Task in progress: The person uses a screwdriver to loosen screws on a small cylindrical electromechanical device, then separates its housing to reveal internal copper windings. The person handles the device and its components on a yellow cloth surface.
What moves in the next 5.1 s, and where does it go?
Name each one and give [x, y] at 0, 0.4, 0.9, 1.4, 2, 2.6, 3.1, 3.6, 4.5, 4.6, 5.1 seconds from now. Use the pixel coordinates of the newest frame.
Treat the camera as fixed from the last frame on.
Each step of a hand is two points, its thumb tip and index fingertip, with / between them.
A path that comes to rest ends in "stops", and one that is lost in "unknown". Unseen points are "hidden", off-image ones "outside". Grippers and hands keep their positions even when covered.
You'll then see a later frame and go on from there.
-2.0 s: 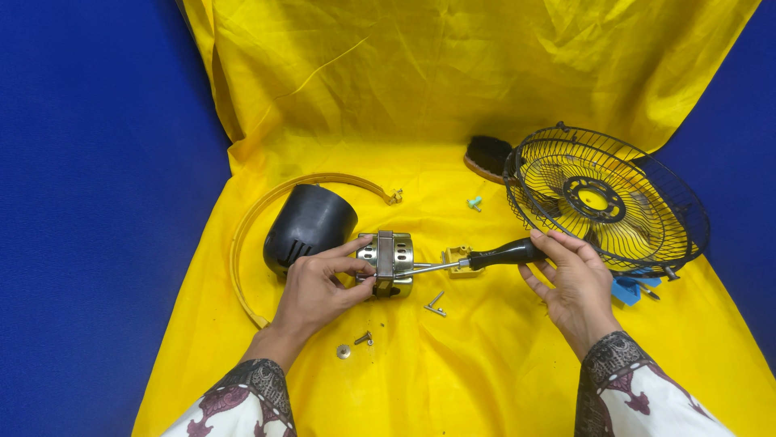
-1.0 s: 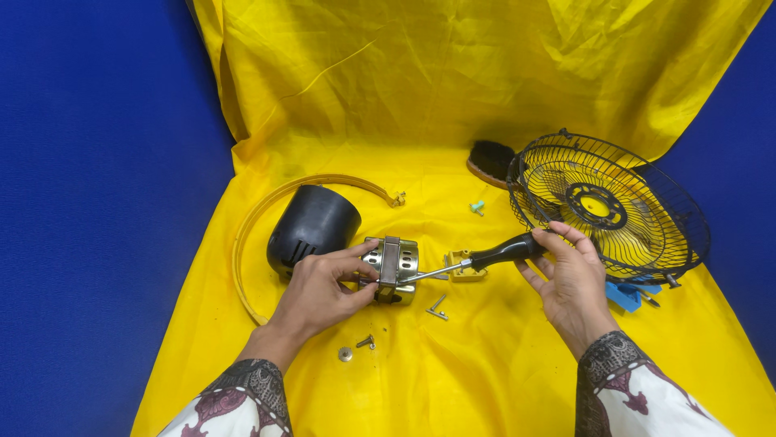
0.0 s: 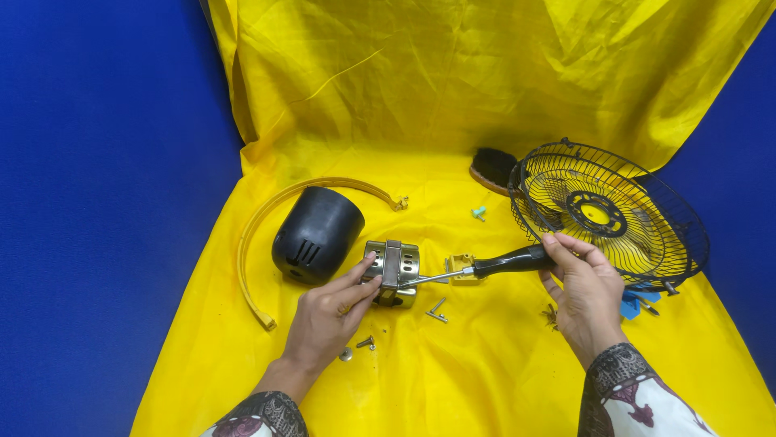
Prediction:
left hand: [371, 296]/[376, 280] [368, 288]/[367, 278] [373, 278]/[371, 269] [373, 282]/[371, 271] [373, 280]/[372, 269] [371, 276]/[371, 265] [370, 276]/[364, 268] [369, 276]/[370, 266] [369, 275]/[367, 267] [373, 274]/[370, 265] [377, 276]/[374, 270]
right hand: [551, 240]/[559, 236] [556, 251]/[553, 246] [548, 256]/[546, 249] [557, 247]/[550, 244] [543, 249]/[546, 239] [524, 261]/[545, 264] [518, 263]/[555, 257] [531, 258]/[566, 264] [542, 264]/[551, 267] [548, 263]/[559, 276] [556, 263]/[554, 265]

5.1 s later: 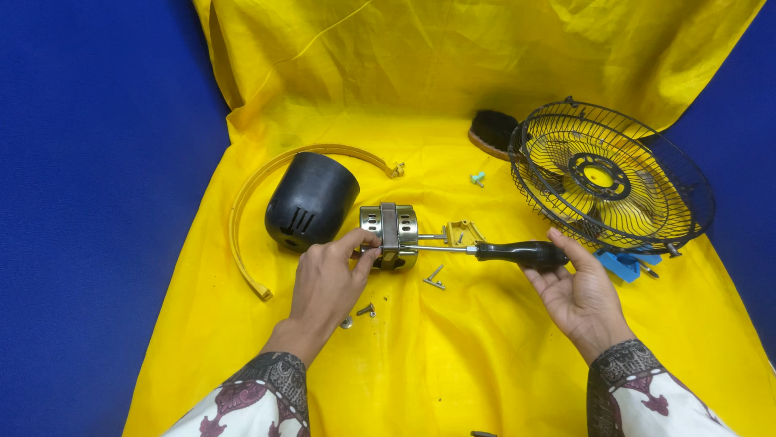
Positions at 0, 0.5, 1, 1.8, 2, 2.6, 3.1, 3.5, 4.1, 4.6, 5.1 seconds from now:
black-handled screwdriver: [485, 251] [489, 244] [490, 241] [494, 244] [493, 243] [491, 243] [491, 237] [490, 227] [491, 239] [491, 236] [455, 288]
cylindrical metal fan motor: [389, 237] [391, 240] [393, 241] [396, 239] [396, 242] [395, 241] [396, 243] [397, 235] [396, 240] [398, 246] [406, 248]
left hand: [376, 252]/[372, 246] [377, 257]/[374, 246] [382, 260]/[377, 250] [380, 259]/[378, 248] [381, 258]/[378, 248] [381, 258]/[377, 245] [381, 258]/[378, 248] [381, 250]/[380, 239] [377, 254]/[377, 241] [378, 256]/[379, 243] [385, 267]/[386, 249]
right hand: [559, 236]/[556, 237] [554, 232]/[565, 235] [547, 224]/[571, 221] [551, 220]/[561, 223] [551, 224]/[571, 236] [544, 220]/[563, 220] [559, 211]/[566, 204] [565, 198]/[574, 193] [558, 210]/[561, 207] [554, 209]/[569, 192] [509, 252]/[522, 228]

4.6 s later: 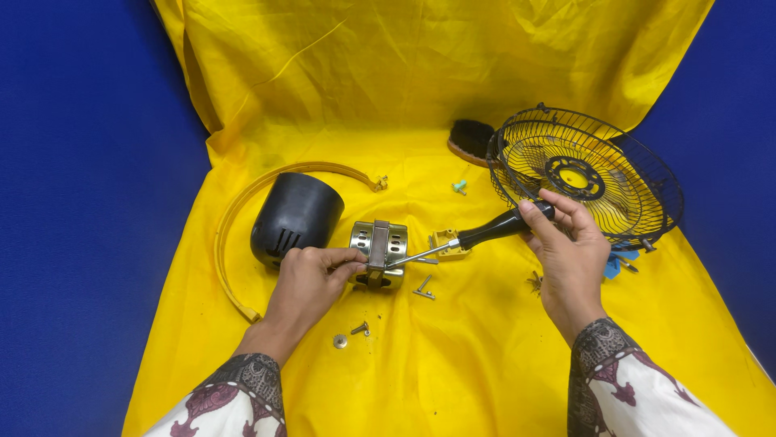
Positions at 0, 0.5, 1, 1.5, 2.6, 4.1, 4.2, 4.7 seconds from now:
black-handled screwdriver: [469, 238] [437, 292] [463, 270] [482, 258] [483, 259] [477, 261] [477, 265] [480, 259]
left hand: [359, 265]/[360, 252] [366, 276]/[367, 257] [377, 281]/[363, 264] [384, 272]/[368, 262] [384, 274]/[369, 264] [400, 278]/[387, 242] [396, 276]/[380, 242] [368, 272]/[368, 256]
right hand: [527, 209]/[541, 191] [487, 253]/[499, 229] [529, 234]/[523, 236] [552, 239]/[541, 246] [553, 240]/[542, 251] [547, 251]/[543, 254] [540, 245]/[537, 252] [537, 237]/[545, 233]

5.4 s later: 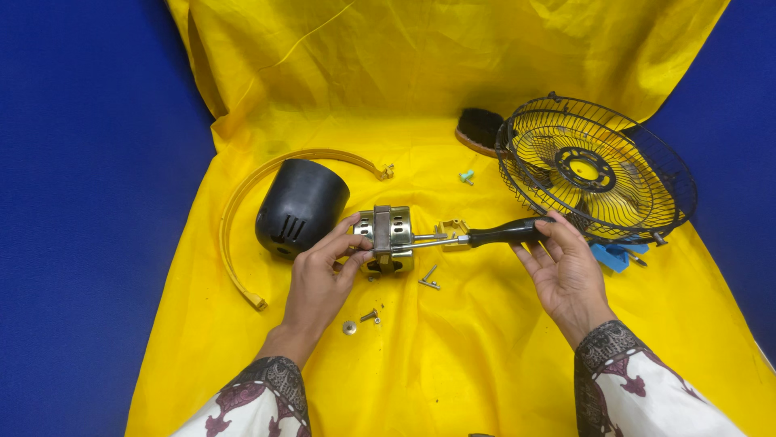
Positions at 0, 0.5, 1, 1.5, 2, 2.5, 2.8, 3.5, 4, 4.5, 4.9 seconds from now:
right hand: [543, 223]/[550, 210] [551, 209]/[565, 209] [550, 213]/[570, 218] [549, 212]/[566, 208] [547, 220]/[564, 214] [550, 209]/[558, 210] [556, 205]/[560, 207] [551, 214]/[570, 216] [552, 220]/[573, 227] [550, 214]/[567, 223] [556, 218]/[562, 222]

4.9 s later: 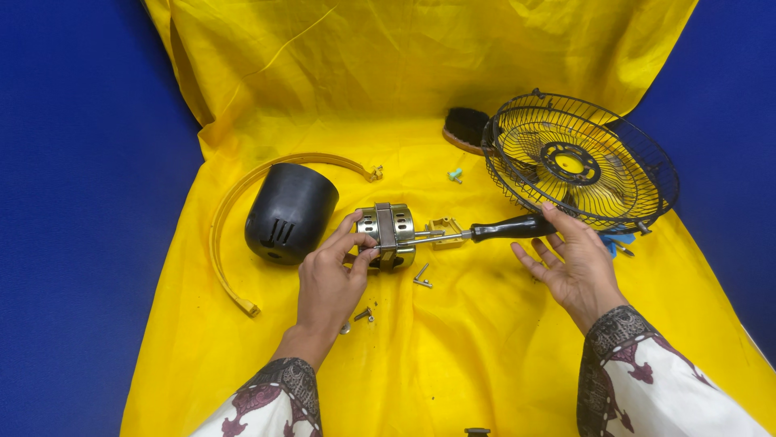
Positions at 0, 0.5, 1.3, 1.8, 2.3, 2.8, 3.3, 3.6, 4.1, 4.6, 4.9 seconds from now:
black-handled screwdriver: [480, 232] [483, 234] [484, 238] [482, 235] [481, 230] [477, 229] [473, 218] stops
right hand: [548, 214]/[554, 217] [550, 213]/[560, 220] [540, 215]/[570, 223] [555, 207]/[557, 211] [550, 200]/[568, 213] [546, 201]/[557, 201] [524, 188]/[550, 178] [523, 188]/[544, 175] [522, 186]/[536, 182] stops

